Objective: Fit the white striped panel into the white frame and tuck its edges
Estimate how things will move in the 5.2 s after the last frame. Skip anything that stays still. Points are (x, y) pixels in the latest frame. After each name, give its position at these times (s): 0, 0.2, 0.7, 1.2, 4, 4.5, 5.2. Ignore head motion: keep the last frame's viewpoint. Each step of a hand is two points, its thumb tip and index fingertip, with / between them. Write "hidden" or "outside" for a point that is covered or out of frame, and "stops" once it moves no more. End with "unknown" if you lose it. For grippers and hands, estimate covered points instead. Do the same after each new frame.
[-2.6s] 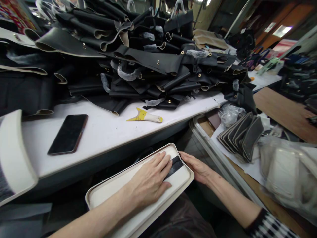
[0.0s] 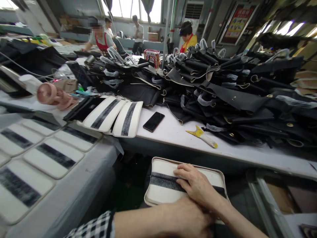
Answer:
left hand: outside/(211, 227) (181, 190)/(182, 187) (197, 181)/(201, 177) (205, 182)/(206, 177) (182, 167)/(179, 162) (170, 165)/(170, 163) (163, 165)/(165, 162)
right hand: (178, 178)/(172, 175) (180, 183)/(172, 175) (191, 191)/(186, 194) (217, 155)/(213, 160) (182, 160)/(178, 163) (179, 164)/(174, 166) (165, 160)/(165, 170)

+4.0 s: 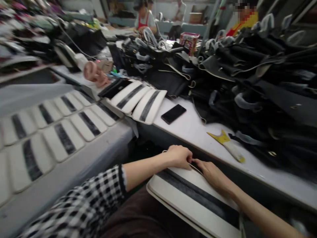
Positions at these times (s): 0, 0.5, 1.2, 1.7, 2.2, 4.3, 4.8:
white panel with black stripe and raised frame edge: (194, 196) (194, 194) (191, 192) (187, 192) (172, 179) (196, 195) (197, 194)
left hand: (195, 171)/(193, 165) (182, 165)/(183, 162) (175, 162)/(177, 159) (170, 160)/(173, 157) (175, 164)/(171, 156) (227, 237)/outside (224, 233)/outside
right hand: (197, 164)/(191, 165) (193, 167)/(186, 166) (178, 158)/(175, 167) (170, 155)/(170, 164) (183, 163)/(176, 158) unknown

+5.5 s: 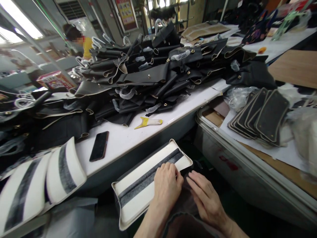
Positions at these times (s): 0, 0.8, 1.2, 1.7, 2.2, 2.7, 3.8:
left hand: (175, 172)/(176, 176) (161, 190)/(161, 194) (155, 191)/(157, 194) (133, 214)/(133, 218) (127, 222)/(127, 221) (123, 221)/(120, 218) (158, 195)/(160, 160)
right hand: (196, 190)/(189, 179) (177, 189)/(174, 177) (165, 200)/(159, 190) (152, 212)/(143, 203) (146, 218)/(138, 208) (138, 223)/(132, 216) (171, 151)/(163, 145)

